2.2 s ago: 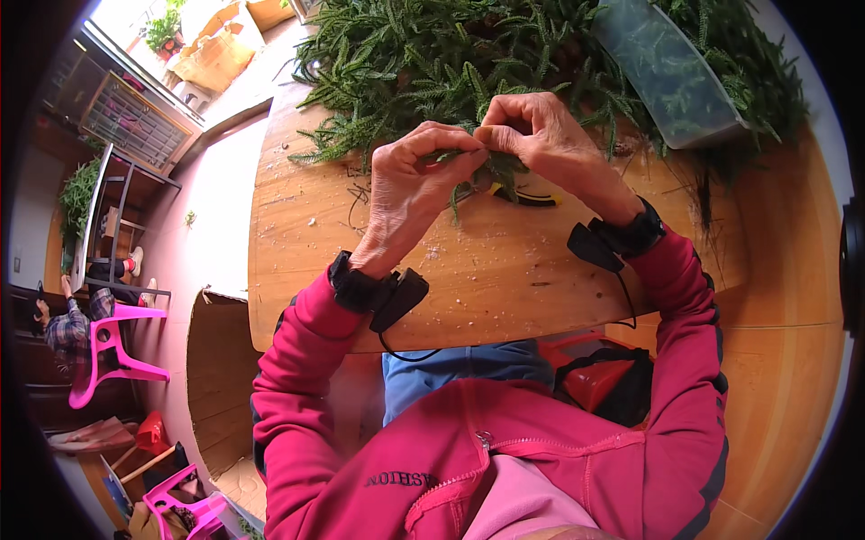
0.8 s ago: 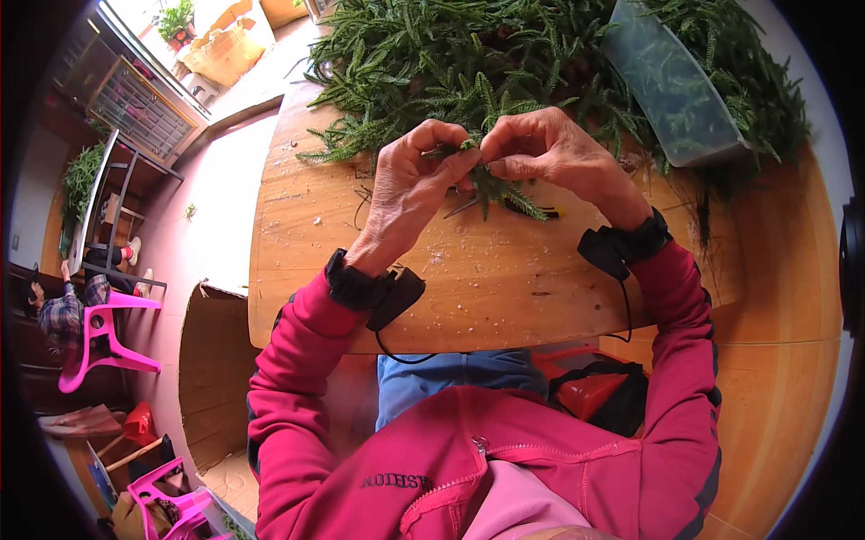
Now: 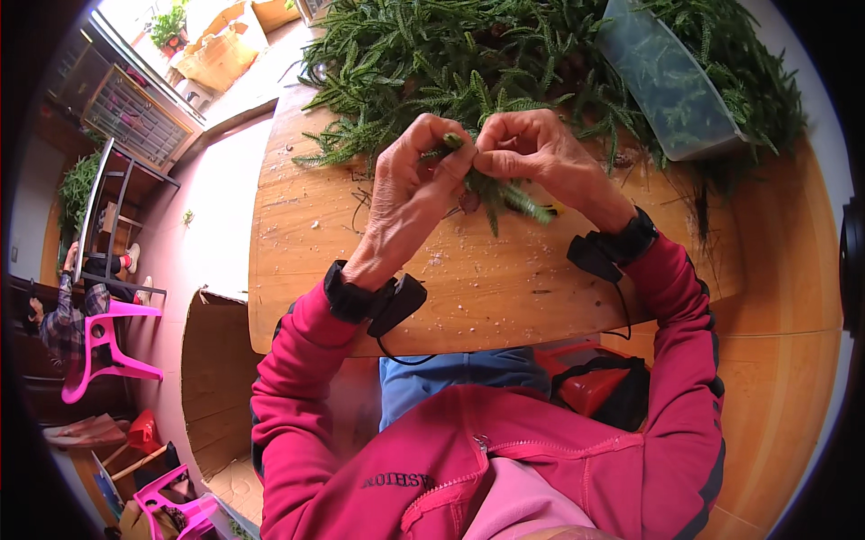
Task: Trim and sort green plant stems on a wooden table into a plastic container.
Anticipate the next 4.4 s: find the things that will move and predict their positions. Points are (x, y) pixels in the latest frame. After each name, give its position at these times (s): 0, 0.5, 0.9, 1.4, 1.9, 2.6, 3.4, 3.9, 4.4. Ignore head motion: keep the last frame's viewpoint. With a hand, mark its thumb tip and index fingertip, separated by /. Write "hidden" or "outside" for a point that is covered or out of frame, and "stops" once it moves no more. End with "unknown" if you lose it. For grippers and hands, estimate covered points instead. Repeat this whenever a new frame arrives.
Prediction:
green sprig with pine cone: (489, 186) (474, 188) (479, 182) (489, 190) (490, 214) (485, 205) (479, 228) (481, 208) (469, 182)
left hand: (472, 143)/(465, 140) (467, 145)/(457, 143) (471, 146)/(461, 148) (477, 167)/(482, 161) (484, 192)/(492, 187) (484, 176)/(488, 180) (486, 194)/(495, 203) (478, 176)/(480, 178) (454, 166)/(463, 165)
right hand: (479, 165)/(483, 160) (476, 162)/(473, 161) (481, 157)/(497, 160) (490, 147)/(488, 146) (498, 180)/(486, 175) (500, 160)/(492, 161) (492, 194)/(502, 183) (502, 161)/(510, 155) (524, 203)/(500, 168)

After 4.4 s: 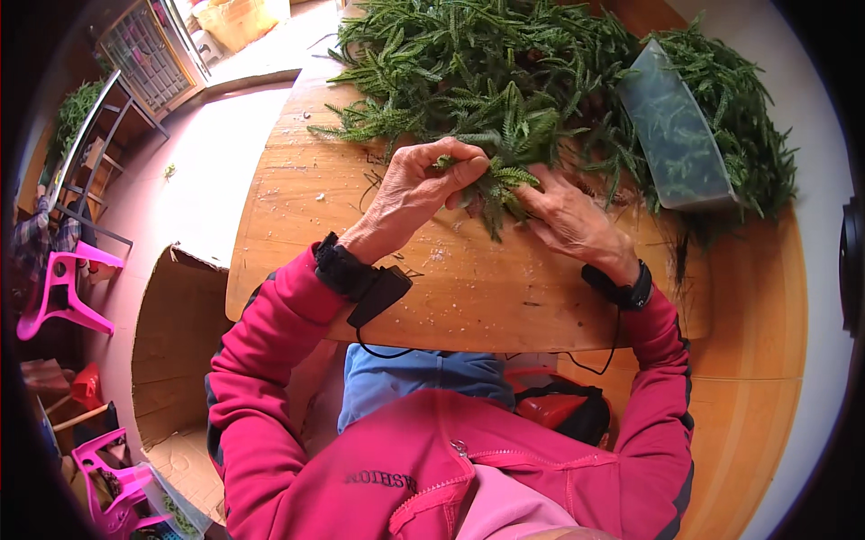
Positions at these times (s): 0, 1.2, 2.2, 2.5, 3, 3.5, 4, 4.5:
green sprig with pine cone: (489, 186) (454, 199) (435, 189) (438, 190) (432, 188) (438, 196) (445, 199) (445, 202)
yellow and black pliers: hidden (506, 237) (505, 233) (508, 239) (519, 253) (514, 179) stops
left hand: (479, 168)/(486, 170) (452, 166)/(456, 174) (442, 166)/(438, 162) (446, 169)/(442, 161) (439, 167)/(437, 162) (443, 170)/(447, 167) (444, 177)/(450, 170) (445, 180)/(451, 174)
right hand: (527, 218)/(512, 181) (529, 224)/(520, 206) (532, 243)/(507, 217) (543, 244)/(520, 219) (538, 260)/(511, 234) (542, 195)/(529, 165) (547, 189)/(533, 159) (540, 191)/(530, 166)

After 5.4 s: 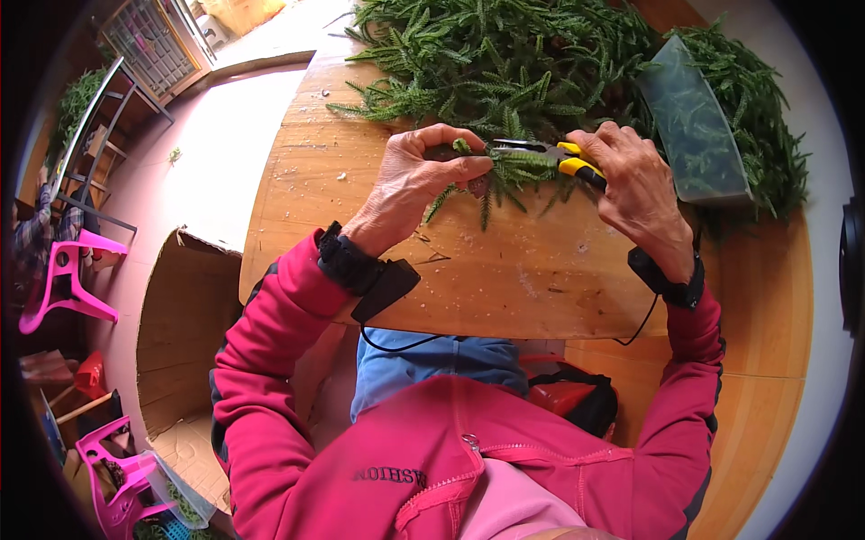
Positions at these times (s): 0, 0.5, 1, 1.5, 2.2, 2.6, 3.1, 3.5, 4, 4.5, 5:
green sprig with pine cone: (480, 175) (481, 176) (484, 177) (482, 175) (486, 179) (484, 181) (482, 176) (479, 175) (486, 182) (496, 190) (488, 167)
yellow and black pliers: (561, 158) (553, 154) (553, 148) (550, 150) (555, 158) (555, 162) (551, 164) (553, 157) (551, 158) (558, 159) (594, 134)
left hand: (488, 160)/(487, 151) (486, 163)/(479, 148) (488, 166)/(481, 146) (485, 166)/(477, 127) (488, 171)/(483, 119) (486, 172)/(483, 117) (483, 171)/(477, 122) (482, 166)/(477, 117) (483, 178)/(486, 122) (488, 186)/(493, 129) (479, 154)/(486, 137)
right hand: (593, 172)/(575, 137) (595, 172)/(570, 111) (600, 159)/(564, 102) (592, 157)/(560, 109) (585, 163)/(561, 130) (590, 163)/(563, 134) (593, 178)/(566, 144) (601, 169)/(570, 133) (576, 157)/(560, 128) (580, 155)/(568, 137) (606, 147)/(600, 116)

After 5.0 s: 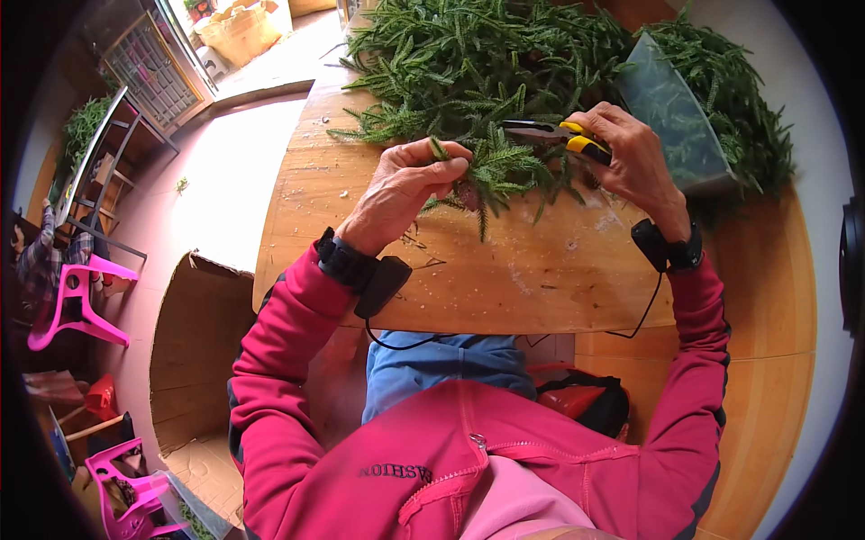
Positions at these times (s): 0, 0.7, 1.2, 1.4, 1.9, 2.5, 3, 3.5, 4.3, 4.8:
green sprig with pine cone: (473, 175) (371, 180) (302, 216) (272, 233) (310, 220) (441, 203) (437, 215) (386, 228) (433, 223) (263, 265)
yellow and black pliers: (569, 135) (525, 147) (520, 151) (527, 153) (522, 165) (520, 195) stops
left hand: (463, 164)/(469, 148) (345, 162)/(355, 155) (288, 216)/(278, 191) (259, 237)/(242, 209) (287, 241)/(273, 205) (422, 212)/(412, 162) (416, 221)/(405, 158) (362, 242)/(351, 187) (426, 244)/(412, 191) (264, 277)/(239, 247)
right hand: (582, 145)/(572, 117) (529, 158)/(526, 136) (535, 164)/(525, 145) (538, 166)/(527, 146) (539, 179)/(529, 146) (461, 189)/(445, 171) (463, 196)/(442, 185) (456, 191)/(441, 177) (441, 226)/(431, 206) (456, 192)/(437, 181)

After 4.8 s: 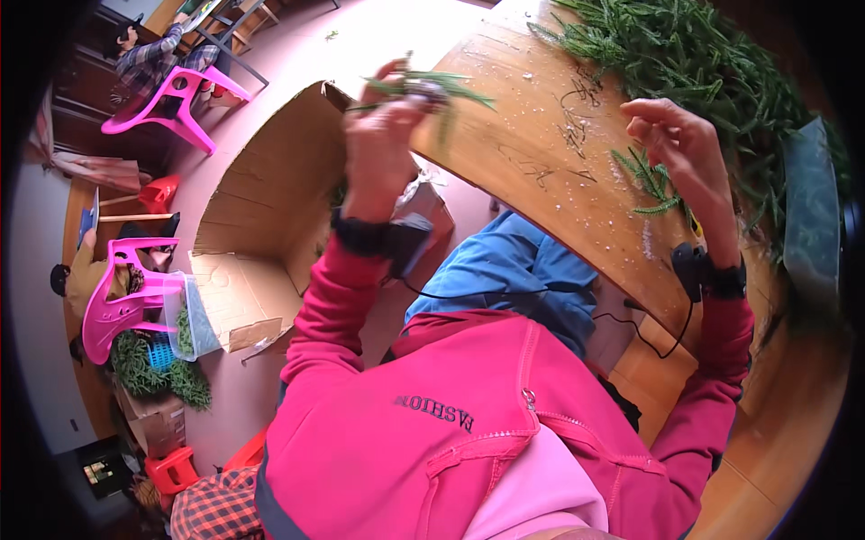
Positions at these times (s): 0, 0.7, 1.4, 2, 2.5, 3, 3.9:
green branching sprig: (647, 181) (647, 181) (709, 96) (708, 101) (695, 97) (688, 106) (684, 108)
left hand: (422, 104)/(411, 69) (518, 74)/(524, 59) (675, 64)/(689, 70) (685, 95)/(697, 86) (671, 97)/(681, 92) (659, 90)/(672, 89) (661, 100)/(670, 99)
right hand: (639, 129)/(626, 111) (671, 183)/(667, 163) (720, 112)/(725, 90) (715, 115)/(725, 86) (690, 120)/(711, 69) (727, 119)/(732, 78) (697, 132)/(696, 110)

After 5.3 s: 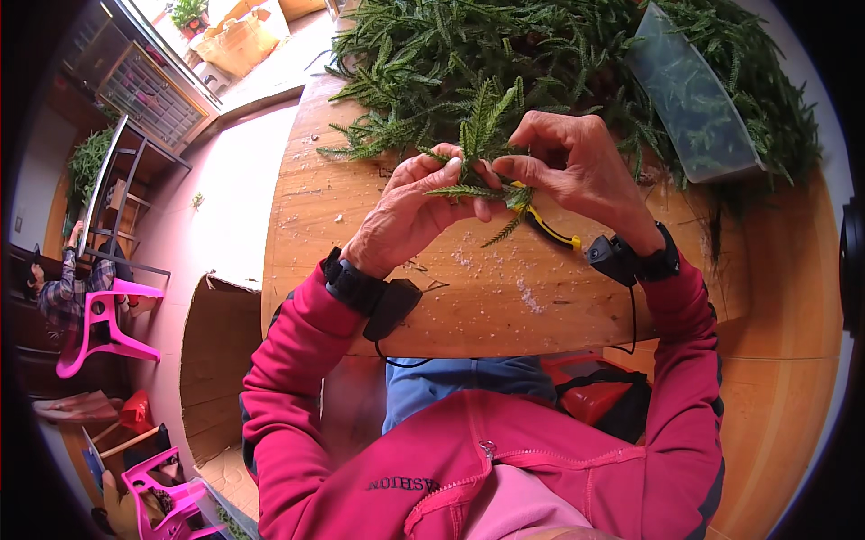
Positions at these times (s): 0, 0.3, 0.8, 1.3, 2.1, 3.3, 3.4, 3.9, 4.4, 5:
green branching sprig: (478, 162) (480, 163) (481, 160) (474, 156) (481, 155) (482, 179) (482, 180) (486, 162) (477, 164) (478, 162)
left hand: (448, 162)/(465, 153) (446, 159)/(466, 153) (457, 158)/(475, 155) (451, 161)/(458, 150) (460, 161)/(465, 142) (474, 195)/(472, 146) (470, 198)/(469, 149) (471, 187)/(475, 146) (443, 173)/(452, 143) (448, 166)/(455, 143)
right hand: (502, 163)/(522, 158) (506, 160)/(516, 158) (511, 154)/(511, 155) (508, 157)/(499, 144) (504, 167)/(519, 167) (509, 162)/(512, 168) (507, 162)/(510, 168) (500, 147)/(505, 156) (496, 152)/(498, 159) (502, 161)/(497, 154)

